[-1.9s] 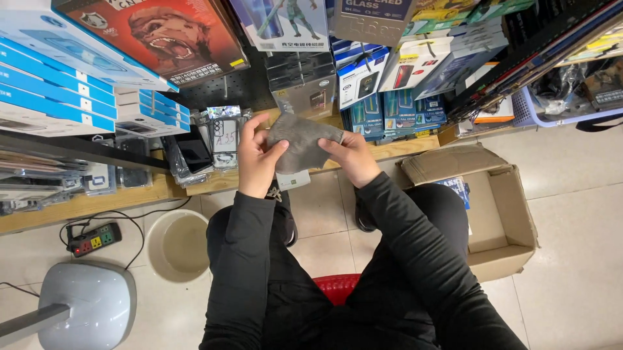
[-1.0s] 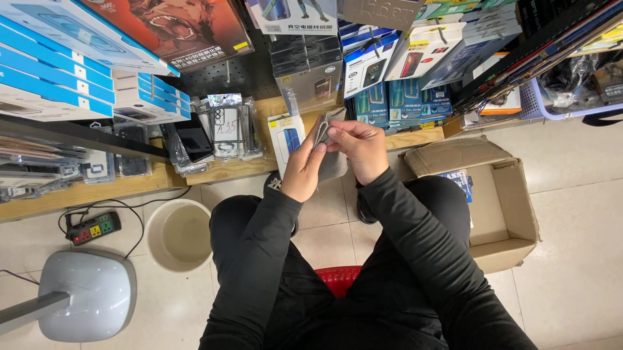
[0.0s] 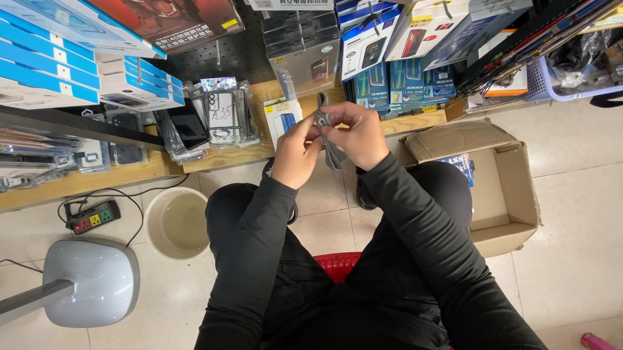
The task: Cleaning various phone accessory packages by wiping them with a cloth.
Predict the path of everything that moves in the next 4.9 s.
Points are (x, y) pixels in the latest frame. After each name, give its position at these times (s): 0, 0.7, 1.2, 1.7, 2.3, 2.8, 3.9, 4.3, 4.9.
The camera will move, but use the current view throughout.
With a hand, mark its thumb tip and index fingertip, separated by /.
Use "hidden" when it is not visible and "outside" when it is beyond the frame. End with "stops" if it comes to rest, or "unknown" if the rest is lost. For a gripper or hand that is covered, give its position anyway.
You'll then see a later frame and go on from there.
gray cleaning cloth: (327, 134) (309, 140) (330, 118) (316, 132) (310, 150) (306, 143) (295, 125) (292, 130) (284, 134)
left hand: (319, 138)/(320, 108) (285, 115)/(274, 113) (334, 138)/(323, 123) (307, 123)/(310, 126) (309, 125)/(307, 130) (289, 121)/(281, 122) (237, 106)/(233, 101) (248, 112)/(239, 104) (237, 110)/(229, 106)
right hand: (322, 128)/(324, 109) (319, 140)/(321, 135) (340, 108)/(334, 100) (332, 131)/(322, 108) (317, 143)/(311, 120) (331, 130)/(324, 124) (361, 119)/(357, 103) (354, 132)/(349, 124) (357, 131)/(344, 131)

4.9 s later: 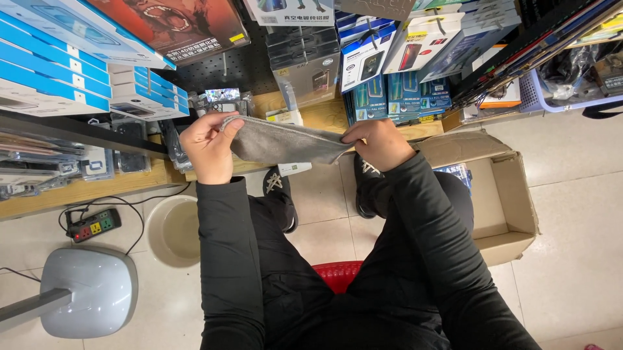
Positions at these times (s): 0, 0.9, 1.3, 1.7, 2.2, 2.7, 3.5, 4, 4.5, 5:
gray cleaning cloth: (286, 142) (299, 125) (300, 128) (305, 130) (321, 124) (312, 114) (297, 135) (322, 148) (299, 146) (276, 130)
left hand: (242, 119)/(234, 115) (239, 122)/(229, 116) (243, 119)/(235, 116) (255, 115)/(246, 119) (320, 131)/(312, 125) (316, 128)/(305, 115) (284, 134)/(284, 118) (301, 147)/(302, 134) (281, 123)/(280, 137) (264, 108)/(270, 119)
right hand: (356, 140)/(344, 140) (368, 113)/(369, 99) (375, 112)/(369, 104) (369, 104)/(368, 98) (326, 129)/(331, 108) (321, 135)/(323, 107) (326, 137)/(330, 127) (333, 134)/(333, 114) (333, 146)/(330, 141) (325, 135)/(330, 109)

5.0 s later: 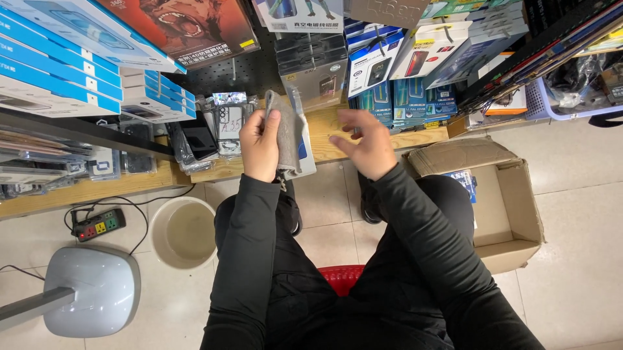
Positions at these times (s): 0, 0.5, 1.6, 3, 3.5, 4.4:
gray cleaning cloth: (284, 134) (306, 132) (330, 160) (375, 113) (364, 124) (364, 114)
white screen protector box with blue phone picture: (304, 148) (304, 148) (304, 148) (332, 155) (357, 115) (299, 138)
left hand: (273, 112)/(279, 124) (274, 115)/(286, 124) (304, 144)/(298, 135) (345, 178)/(310, 162) (344, 172)/(307, 103) (293, 123)/(314, 116)
right hand: (332, 140)/(338, 115) (332, 129)/(301, 122) (350, 132)/(345, 139) (388, 89)/(388, 105) (370, 104)/(352, 104) (373, 106)/(383, 107)

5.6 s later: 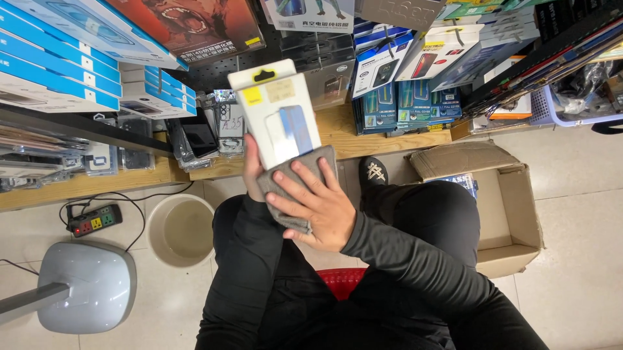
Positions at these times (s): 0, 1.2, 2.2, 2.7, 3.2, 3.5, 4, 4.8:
gray cleaning cloth: (297, 185) (346, 131) (346, 151) (339, 138) (303, 187) (293, 195) (345, 133) (340, 149)
white screen protector box with blue phone picture: (282, 126) (336, 185) (280, 136) (335, 191) (289, 136) (274, 132) (337, 184) (326, 176)
left hand: (241, 127)/(290, 114) (320, 157)/(347, 146) (251, 119)/(272, 105) (324, 152)/(346, 140) (248, 118)/(299, 116) (231, 115)/(272, 108) (326, 152)/(344, 129) (315, 158)/(321, 124)
right hand: (284, 240)/(266, 197) (330, 171)/(342, 110) (372, 144)/(354, 130) (330, 175)/(329, 119) (288, 236)/(271, 195) (283, 244)/(263, 207) (338, 158)/(338, 110) (346, 201)/(324, 148)

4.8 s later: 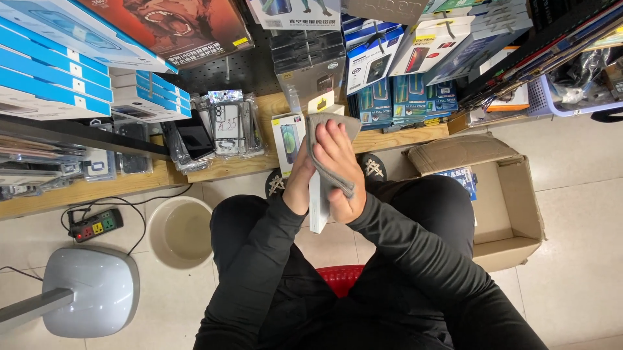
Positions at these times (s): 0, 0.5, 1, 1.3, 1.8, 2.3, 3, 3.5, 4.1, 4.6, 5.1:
gray cleaning cloth: (329, 148) (357, 135) (376, 109) (340, 100) (345, 146) (344, 161) (363, 114) (341, 149) (342, 132) (345, 145) (361, 114)
white screen protector box with blue phone picture: (319, 175) (326, 166) (311, 145) (306, 125) (315, 155) (318, 156) (318, 150) (321, 166) stops
left hand: (307, 157)/(313, 123) (312, 195)/(325, 133) (308, 180)/(307, 120) (303, 159)/(305, 100) (314, 198)/(320, 134) (318, 197)/(328, 133) (307, 163)/(314, 109) (324, 178)/(323, 122) (315, 184)/(319, 127) (319, 183)/(322, 127) (300, 166)/(315, 115)
right hand: (337, 200)/(313, 147) (354, 136)/(350, 107) (418, 119)/(370, 95) (357, 111)/(325, 90) (366, 162)/(328, 138) (364, 175)/(326, 158) (387, 117)/(346, 105) (350, 154)/(320, 145) (356, 138)/(324, 126) (366, 147)/(328, 135) (384, 106)/(376, 109)

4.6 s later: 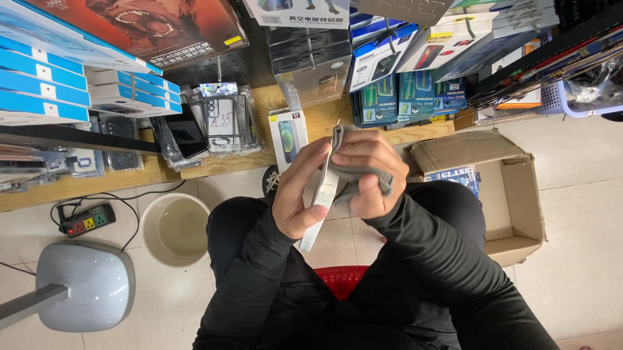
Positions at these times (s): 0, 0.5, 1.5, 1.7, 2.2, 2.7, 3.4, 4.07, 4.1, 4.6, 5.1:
gray cleaning cloth: (352, 173) (368, 124) (335, 156) (336, 153) (353, 151) (354, 173) (359, 154) (335, 142) (337, 144) (340, 136) (345, 144)
white screen protector box with blue phone picture: (323, 190) (319, 189) (306, 221) (293, 214) (277, 203) (308, 185) (318, 190) (309, 145) (304, 143) (316, 146) (284, 148)
left hand: (322, 212)/(326, 147) (300, 194)/(318, 130) (297, 183)/(334, 158) (289, 185)/(326, 155) (256, 184)/(296, 142) (315, 206)/(318, 136) (319, 214)/(323, 150) (322, 163)/(298, 116) (319, 160)/(294, 114) (325, 159)/(315, 124) (305, 151)/(260, 102)
right hand: (377, 179)/(332, 158) (395, 119)/(384, 118) (349, 181)/(308, 146) (355, 176)/(314, 149) (369, 160)/(328, 147) (388, 182)/(327, 157) (384, 154)/(338, 146) (350, 143)/(308, 123) (349, 145)/(308, 126) (351, 131)/(314, 113) (366, 130)/(334, 120)

